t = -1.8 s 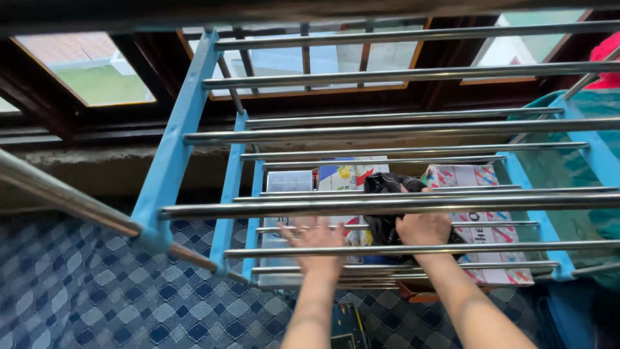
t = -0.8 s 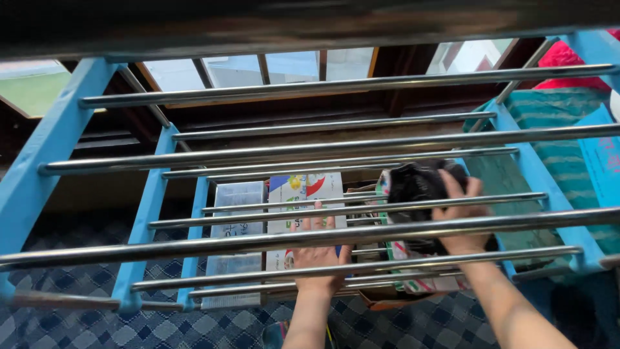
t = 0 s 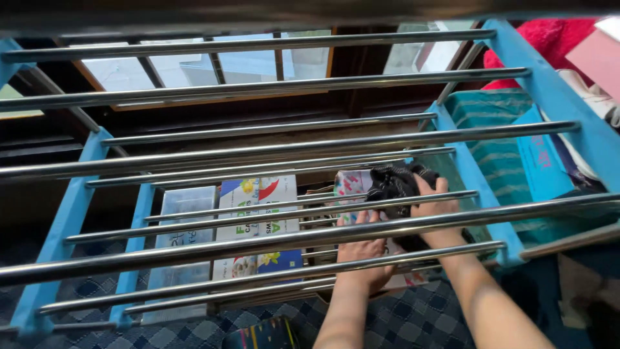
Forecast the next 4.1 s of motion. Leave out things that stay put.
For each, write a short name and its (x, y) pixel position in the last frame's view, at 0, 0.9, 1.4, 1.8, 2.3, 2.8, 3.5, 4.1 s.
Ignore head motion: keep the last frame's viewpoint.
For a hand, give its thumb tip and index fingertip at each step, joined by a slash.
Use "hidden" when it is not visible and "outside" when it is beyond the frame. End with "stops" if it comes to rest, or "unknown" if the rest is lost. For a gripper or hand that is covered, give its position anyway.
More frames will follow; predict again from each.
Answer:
black cloth with white stitching: (399, 197) (395, 248) (393, 250) (316, 258) (355, 256) (327, 260) (274, 267) (258, 272)
left hand: (399, 254)/(384, 219) (377, 252)/(372, 226) (288, 277)/(270, 243) (286, 286)/(266, 249) (286, 289)/(267, 250) (283, 290)/(264, 251) (183, 323)/(159, 294) (109, 326)/(111, 334)
right hand: (415, 202)/(417, 176) (405, 267)/(403, 236) (395, 265)/(415, 227) (321, 280)/(332, 241) (369, 279)/(377, 240) (337, 283)/(347, 244) (285, 292)/(287, 250) (268, 296)/(273, 253)

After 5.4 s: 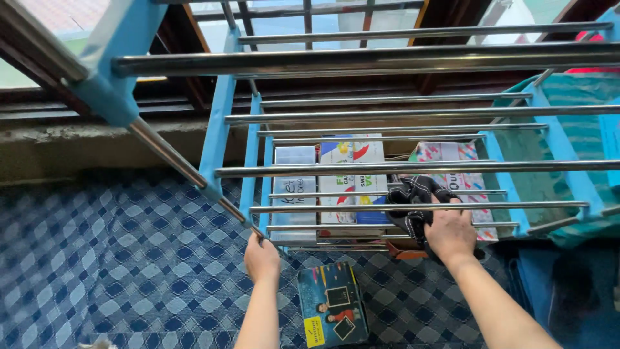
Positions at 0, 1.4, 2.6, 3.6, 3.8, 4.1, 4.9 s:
black cloth with white stitching: (415, 206) (287, 262) (271, 276) (468, 245) (549, 255) (568, 234) (535, 238)
left hand: (267, 236)/(262, 229) (273, 205)/(280, 200) (283, 206)/(289, 196) (464, 283)/(446, 251) (546, 268)/(537, 232) (596, 231)/(571, 199) (605, 241)/(577, 205)
right hand: (425, 225)/(431, 195) (271, 244)/(272, 239) (271, 231)/(283, 220) (486, 266)/(508, 243) (535, 266)/(570, 266) (545, 234)/(553, 232) (526, 238)/(535, 238)

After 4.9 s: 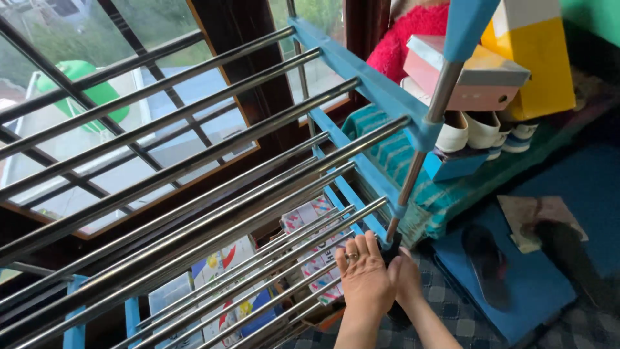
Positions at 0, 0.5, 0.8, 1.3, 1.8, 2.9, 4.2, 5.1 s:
black cloth with white stitching: (390, 252) (391, 254) (392, 256) (392, 254) (413, 252) (393, 236) (340, 243) (341, 235)
left hand: (401, 258)/(370, 234) (405, 261)/(368, 236) (401, 259)/(364, 233) (403, 257)/(362, 232) (388, 255)/(371, 240) (359, 252)/(343, 210) (296, 341)/(263, 292) (229, 344)/(202, 291)
right hand: (382, 258)/(392, 251) (382, 258)/(383, 250) (403, 242)/(389, 243) (390, 251)/(392, 243) (415, 263)/(435, 239) (399, 226)/(408, 214) (356, 230)/(343, 202) (356, 234)/(338, 207)

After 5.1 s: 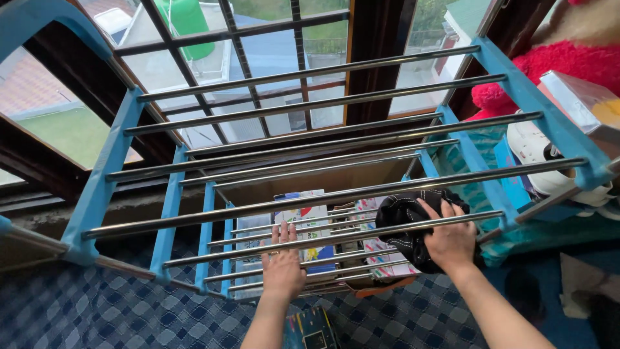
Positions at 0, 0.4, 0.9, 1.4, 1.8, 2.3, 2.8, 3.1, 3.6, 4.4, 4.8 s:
black cloth with white stitching: (412, 225) (355, 231) (348, 233) (373, 229) (329, 234) (409, 227) (326, 234) (376, 232) (366, 234) (408, 230) (358, 250)
left hand: (297, 271)/(288, 225) (293, 264)/(285, 225) (295, 263)/(286, 225) (295, 262)/(285, 223) (305, 251)/(294, 217) (315, 270)/(303, 224) (309, 257)/(296, 223) (311, 266)/(302, 223) (303, 262)/(301, 224) (329, 262)/(322, 221) (324, 247)/(322, 216)
right hand: (425, 228)/(419, 200) (351, 244)/(363, 210) (357, 239)/(345, 217) (363, 235)/(379, 210) (316, 242)/(316, 218) (418, 227)/(420, 204) (319, 243)/(319, 218) (383, 231)/(383, 208) (372, 231)/(372, 211) (416, 224)/(417, 203) (378, 242)/(380, 215)

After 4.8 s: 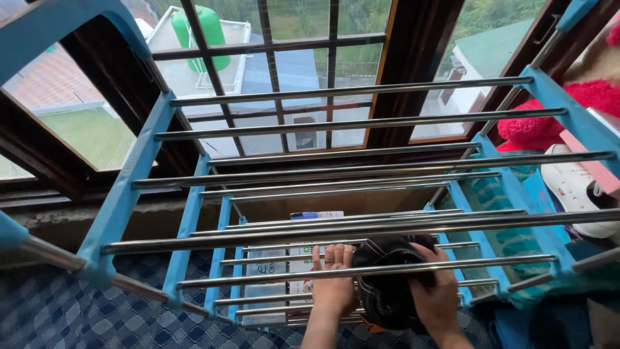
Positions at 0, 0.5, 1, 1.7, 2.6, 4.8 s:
black cloth with white stitching: (389, 281) (420, 302) (417, 302) (377, 293) (317, 305) (286, 320)
left hand: (347, 274)/(347, 241) (359, 290)/(348, 245) (352, 287)/(347, 245) (346, 275)/(343, 240) (275, 297)/(255, 258) (270, 269)/(258, 261)
right hand: (411, 274)/(414, 245) (441, 297)/(429, 272) (437, 299)/(419, 265) (375, 294)/(368, 277) (317, 298)/(315, 285) (250, 320)/(252, 296)

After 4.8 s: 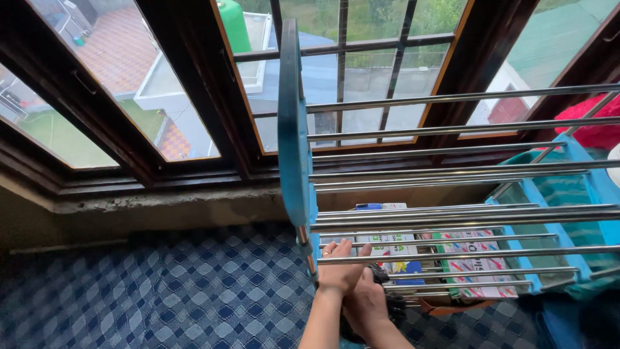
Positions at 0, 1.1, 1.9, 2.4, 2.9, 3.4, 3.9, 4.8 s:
black cloth with white stitching: (380, 296) (421, 291) (530, 235) (516, 204) (533, 235) (518, 209) (525, 231) (524, 277)
left hand: (368, 249)/(348, 243) (392, 262)/(369, 244) (515, 242)/(492, 218) (535, 261)/(503, 237) (538, 262)/(512, 229) (527, 263)/(501, 229) (515, 272)/(495, 242) (470, 244)/(491, 254)
right hand: (347, 294)/(345, 274) (376, 292)/(375, 271) (537, 241)/(547, 211) (533, 203)/(533, 180) (551, 242)/(552, 220) (532, 201)/(530, 183) (549, 239)/(547, 224) (567, 267)/(551, 238)

